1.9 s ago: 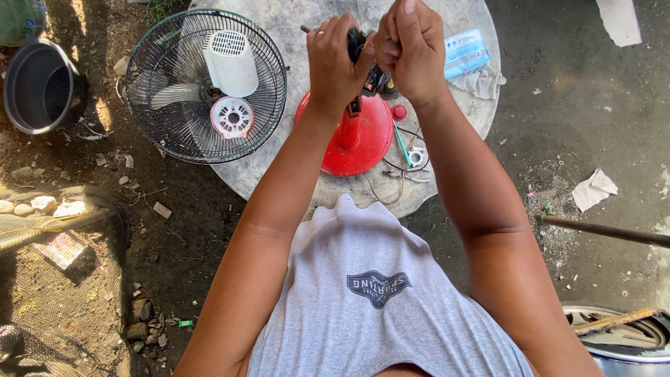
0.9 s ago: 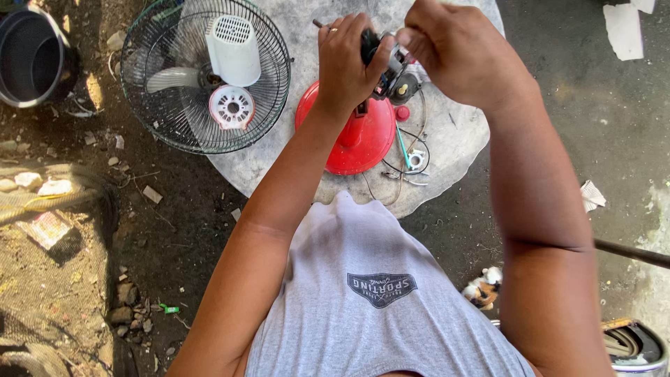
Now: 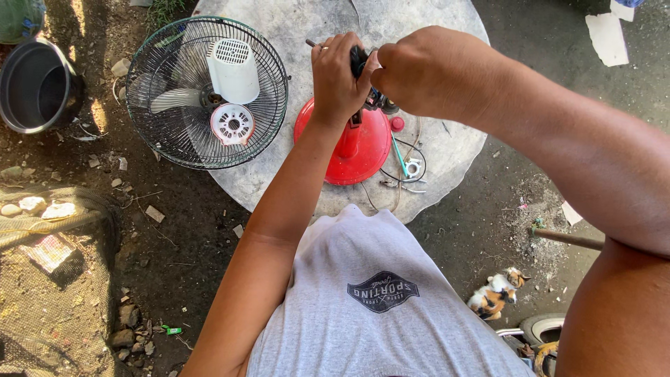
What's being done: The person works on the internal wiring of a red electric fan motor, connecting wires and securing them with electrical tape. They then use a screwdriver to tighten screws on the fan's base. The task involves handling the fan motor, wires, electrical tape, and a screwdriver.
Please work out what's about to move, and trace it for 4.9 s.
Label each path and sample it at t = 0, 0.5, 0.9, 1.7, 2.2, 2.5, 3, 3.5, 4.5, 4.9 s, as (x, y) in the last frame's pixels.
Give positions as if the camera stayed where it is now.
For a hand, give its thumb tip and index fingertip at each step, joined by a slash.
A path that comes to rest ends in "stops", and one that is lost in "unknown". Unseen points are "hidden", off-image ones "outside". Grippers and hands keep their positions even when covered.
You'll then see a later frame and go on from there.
fan motor on red stand: (366, 75) (363, 76) (360, 71) (345, 86) (338, 90) (337, 90) (344, 87) (339, 86) (338, 84) (347, 82)
left hand: (380, 52)/(361, 56) (377, 52)/(359, 56) (375, 54)/(354, 55) (385, 146)/(377, 134) (384, 106)/(380, 94) (393, 90)/(376, 91) (401, 105)/(387, 100) (400, 104)/(382, 98) (398, 104)/(384, 94) (404, 101)/(383, 94)
right hand: (408, 82)/(399, 78) (412, 80)/(402, 68) (398, 90)/(396, 83) (397, 97)/(386, 87) (396, 102)/(376, 82) (390, 97)/(374, 84) (402, 108)/(407, 106) (385, 119)/(389, 112) (377, 128)/(373, 119) (394, 115)/(397, 108)

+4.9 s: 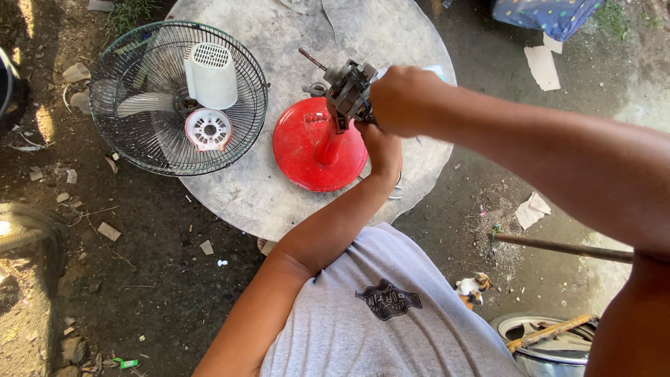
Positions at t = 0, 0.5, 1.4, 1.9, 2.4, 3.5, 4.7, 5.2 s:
fan motor on red stand: (351, 89) (346, 87) (350, 99) (352, 103) (357, 104) (351, 103) (309, 111) (286, 103)
red-handled screwdriver: hidden hidden (401, 80) (408, 131) (415, 127) (396, 122) (400, 187) (394, 203)
left hand: (392, 111)/(371, 106) (386, 111)/(371, 107) (388, 117)/(380, 125) (367, 152)/(345, 135) (371, 149)/(351, 136) (383, 142)/(369, 127) (263, 162)/(262, 151) (294, 142)/(275, 108)
right hand: (398, 118)/(398, 112) (395, 118)/(397, 112) (404, 87)/(415, 86) (387, 136)/(405, 133) (391, 132)/(414, 132) (387, 132)/(386, 127) (401, 177)/(392, 189) (396, 191)/(389, 193)

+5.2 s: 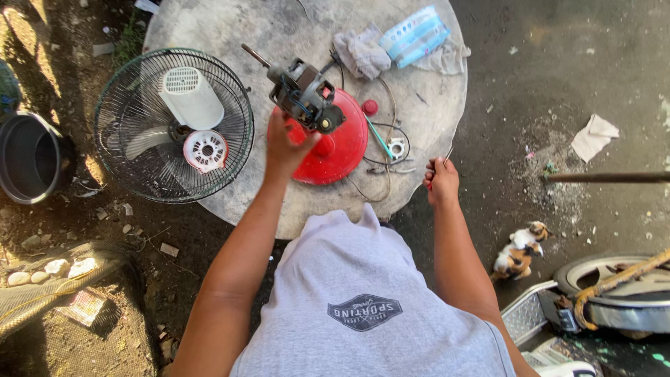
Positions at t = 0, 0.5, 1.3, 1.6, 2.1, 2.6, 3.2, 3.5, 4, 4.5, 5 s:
fan motor on red stand: (304, 94) (302, 91) (311, 96) (312, 98) (330, 90) (332, 90) (338, 91) (338, 89) (348, 85) stops
red-handled screwdriver: (440, 168) (434, 155) (327, 83) (320, 83) (375, 123) (400, 101) (371, 105) (370, 101) (380, 94) stops
left hand: (318, 135)/(292, 106) (325, 115)/(299, 96) (328, 114)/(322, 96) (332, 115)/(322, 98) (320, 133)/(303, 117) (312, 129)/(302, 116) (344, 35)/(352, 27) (344, 40)/(353, 38) (346, 44)/(349, 49) (342, 47)/(344, 53) (338, 48)/(343, 56)
right hand: (440, 154)/(432, 158) (426, 150)/(422, 156) (339, 89)/(304, 70) (322, 98)/(316, 84) (363, 130)/(364, 125) (398, 110)/(386, 101) (375, 117)/(373, 102) (376, 115)/(374, 101) (387, 95)/(383, 100) (383, 92)/(391, 100) (388, 85)/(385, 101)

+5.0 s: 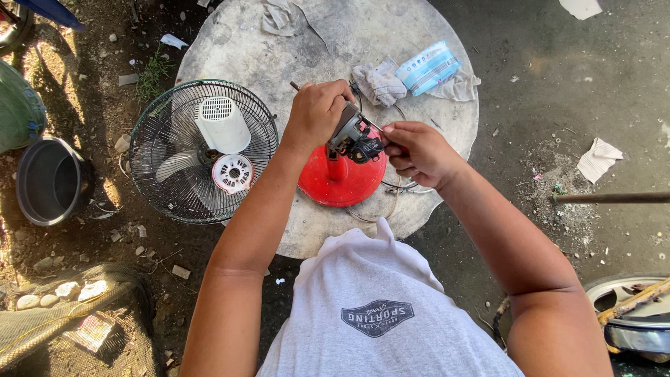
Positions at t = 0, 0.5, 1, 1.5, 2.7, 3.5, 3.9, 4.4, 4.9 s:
red-handled screwdriver: (380, 131) (375, 126) (394, 141) (388, 137) (380, 129) (370, 125) (370, 122) (369, 120) (388, 135)
right hand: (390, 127)/(387, 141) (380, 140)/(387, 141) (392, 134)/(379, 137) (394, 128)/(393, 146) (384, 128)/(388, 144) (373, 130)/(385, 144) (371, 131)/(387, 138) (375, 123)/(384, 135) (363, 146)/(376, 138)

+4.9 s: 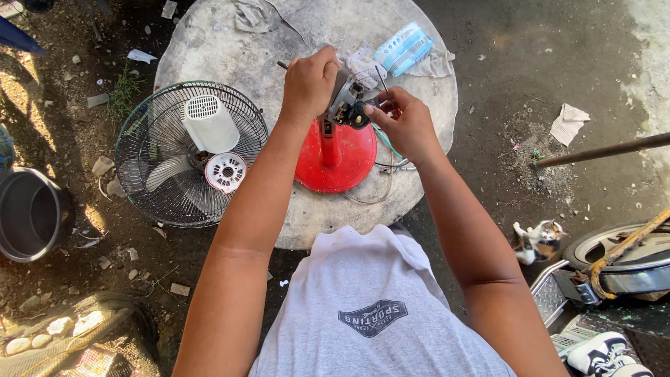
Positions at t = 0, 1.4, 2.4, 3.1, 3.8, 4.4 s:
fan motor on red stand: (344, 99) (351, 93) stops
red-handled screwdriver: (388, 96) (391, 87) (382, 88) (384, 89) (377, 86) (383, 86)
black wired capacitor: (368, 109) (362, 140) stops
right hand: (366, 111)/(376, 102) (398, 91)/(390, 84) (388, 92)/(380, 85) (391, 87)/(379, 96) (381, 88)/(391, 100) (385, 78)/(395, 97)

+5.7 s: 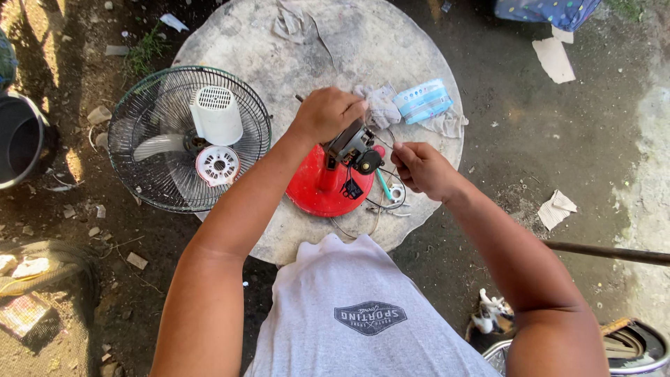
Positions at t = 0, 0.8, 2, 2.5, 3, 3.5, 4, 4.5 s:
red-handled screwdriver: (390, 148) (384, 149) (380, 138) (380, 139) (389, 144) (388, 147) (377, 143) (372, 140)
left hand: (365, 107)/(358, 119) (358, 103)/(356, 116) (354, 102)/(354, 112) (352, 102)/(353, 113) (351, 105)/(351, 114) (352, 105)/(352, 115) (351, 109)/(351, 116) (348, 110)/(349, 117)
right hand: (398, 145)/(402, 167) (384, 150)/(392, 171) (383, 144)/(398, 152) (382, 142)/(398, 150) (389, 135)/(401, 154) (388, 138)/(398, 157) (380, 139)/(396, 159) (376, 144)/(384, 164)

